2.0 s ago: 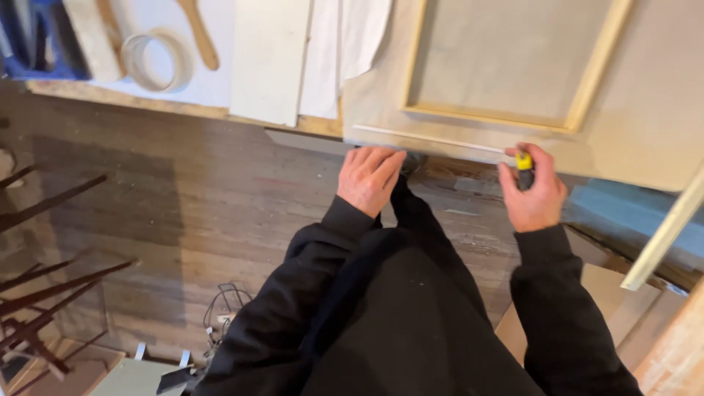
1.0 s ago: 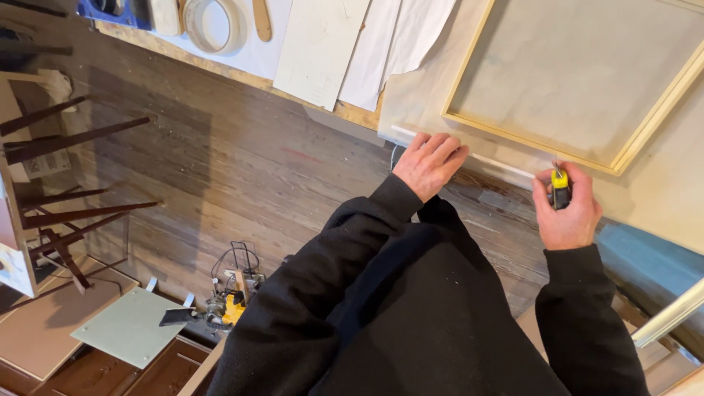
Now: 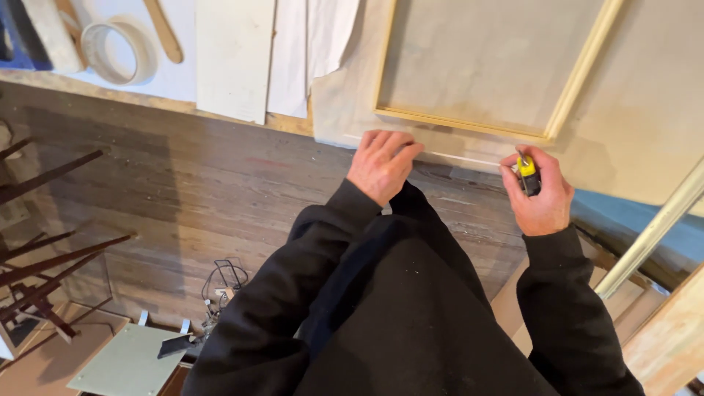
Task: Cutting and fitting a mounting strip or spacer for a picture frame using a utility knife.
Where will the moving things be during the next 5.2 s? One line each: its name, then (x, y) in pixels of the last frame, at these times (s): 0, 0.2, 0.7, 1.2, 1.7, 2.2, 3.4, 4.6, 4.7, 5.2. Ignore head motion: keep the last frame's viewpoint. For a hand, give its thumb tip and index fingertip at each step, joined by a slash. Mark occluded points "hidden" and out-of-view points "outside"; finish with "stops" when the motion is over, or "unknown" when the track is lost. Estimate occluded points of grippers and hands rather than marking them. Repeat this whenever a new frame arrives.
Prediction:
yellow and black utility knife: (528, 174) (545, 182) (536, 160) (539, 166) (415, 208) (273, 164) (264, 160) (262, 161) (274, 170) (387, 204)
long thin white strip: (427, 153) (426, 155) (432, 146) (431, 143) (448, 163) stops
tiny white strip piece: hidden hidden hidden hidden hidden hidden hidden hidden (270, 128) (389, 158)
left hand: (408, 154)/(419, 144) (410, 159)/(421, 147) (422, 143)/(426, 145) (424, 138)/(428, 139) (334, 181)/(343, 177) (243, 142)/(250, 126) (256, 145)/(259, 119) (256, 155)/(250, 122) (260, 157)/(257, 127) (336, 180)/(344, 156)
right hand: (505, 168)/(526, 149) (516, 172)/(542, 156) (511, 154)/(532, 136) (518, 157)/(541, 141) (408, 205)/(424, 170) (268, 156)/(283, 127) (260, 151)/(274, 124) (258, 158)/(271, 129) (269, 167)/(285, 139) (385, 196)/(403, 174)

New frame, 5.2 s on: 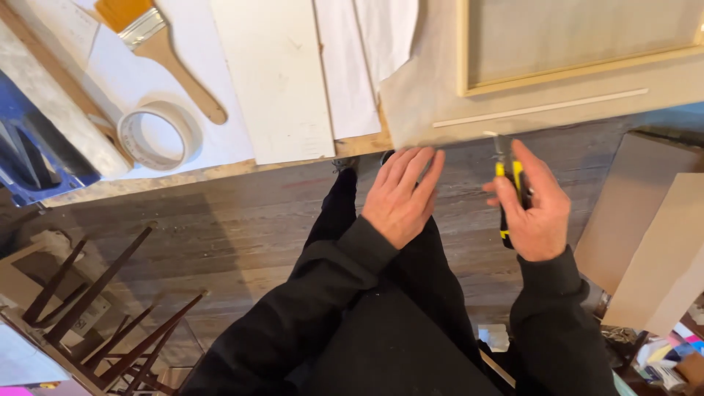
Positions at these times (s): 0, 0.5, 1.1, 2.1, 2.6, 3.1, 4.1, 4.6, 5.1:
yellow and black utility knife: (508, 187) (514, 163) (517, 159) (515, 158) (515, 159) (515, 158) (515, 159) (514, 161) (520, 189)
tiny white strip piece: (489, 133) (484, 119) (486, 117) (486, 116) (486, 117) (486, 115) (486, 118) hidden hidden
left hand: (434, 181)/(444, 151) (465, 163)/(475, 128) (471, 163)/(483, 120) (480, 167)/(488, 117) (480, 168)/(488, 116) (482, 170)/(482, 118) (472, 159)/(480, 115) (469, 158)/(486, 113) (456, 182)/(470, 134)
right hand: (502, 179)/(516, 146) (502, 160)/(511, 125) (507, 156)/(515, 122) (504, 154)/(514, 121) (502, 154)/(514, 120) (504, 155)/(513, 121) (501, 157)/(511, 122) (502, 155)/(512, 122) (512, 181)/(533, 146)

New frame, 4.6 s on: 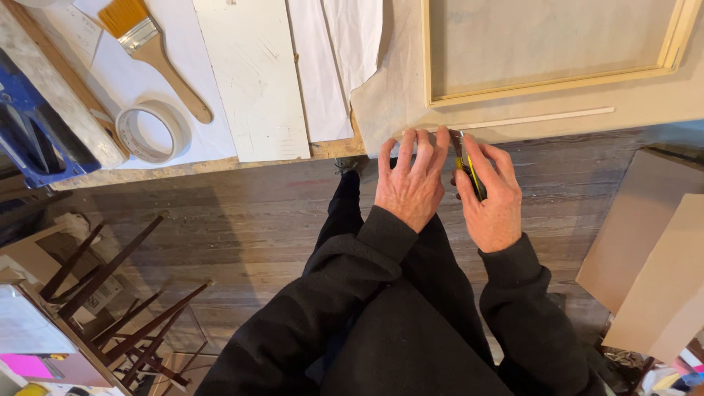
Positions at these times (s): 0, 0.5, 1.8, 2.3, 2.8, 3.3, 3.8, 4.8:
yellow and black utility knife: (468, 174) (467, 203) (317, 194) (320, 194) (312, 193) (307, 195) (320, 200) (640, 138)
tiny white strip piece: hidden hidden (296, 152) hidden hidden hidden (289, 158) (596, 97)
left hand: (432, 168)/(443, 126) (419, 191)/(425, 146) (303, 192)/(291, 155) (311, 194)/(291, 153) (310, 193)/(286, 152) (300, 195)/(279, 158) (310, 197)/(283, 163) (562, 157)/(585, 106)
right hand: (458, 168)/(466, 136) (460, 195)/(480, 162) (307, 190)/(306, 157) (312, 188)/(308, 153) (301, 191)/(299, 156) (298, 196)/(292, 163) (315, 201)/(314, 164) (618, 141)/(634, 97)

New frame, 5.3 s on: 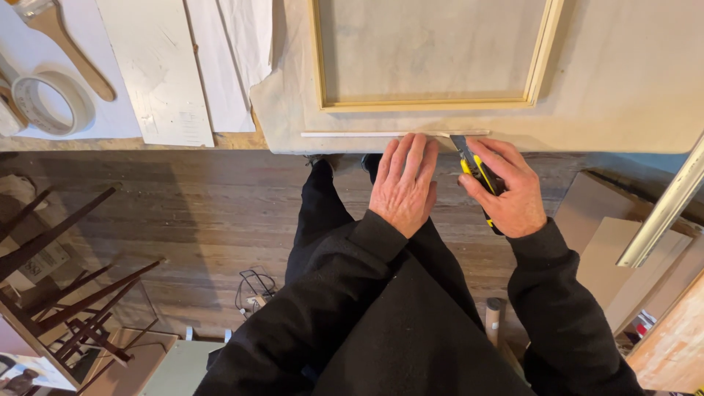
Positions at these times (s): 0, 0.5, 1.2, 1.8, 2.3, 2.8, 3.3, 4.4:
yellow and black utility knife: (476, 176) (474, 174) (473, 174) (473, 175) (473, 173) (472, 173) (471, 171) (399, 216)
left hand: (431, 179)/(434, 139) (431, 177)/(436, 136) (433, 177)/(439, 133) (434, 179)/(433, 140) (432, 181)/(435, 136) (434, 179)/(437, 131) (434, 175)/(436, 131) (370, 199)/(366, 157)
right hand: (461, 175)/(470, 136) (459, 174)/(467, 138) (457, 173)/(465, 137) (459, 175)/(466, 137) (458, 172)/(465, 135) (456, 173)/(463, 137) (455, 173)/(461, 138) (389, 208)/(410, 178)

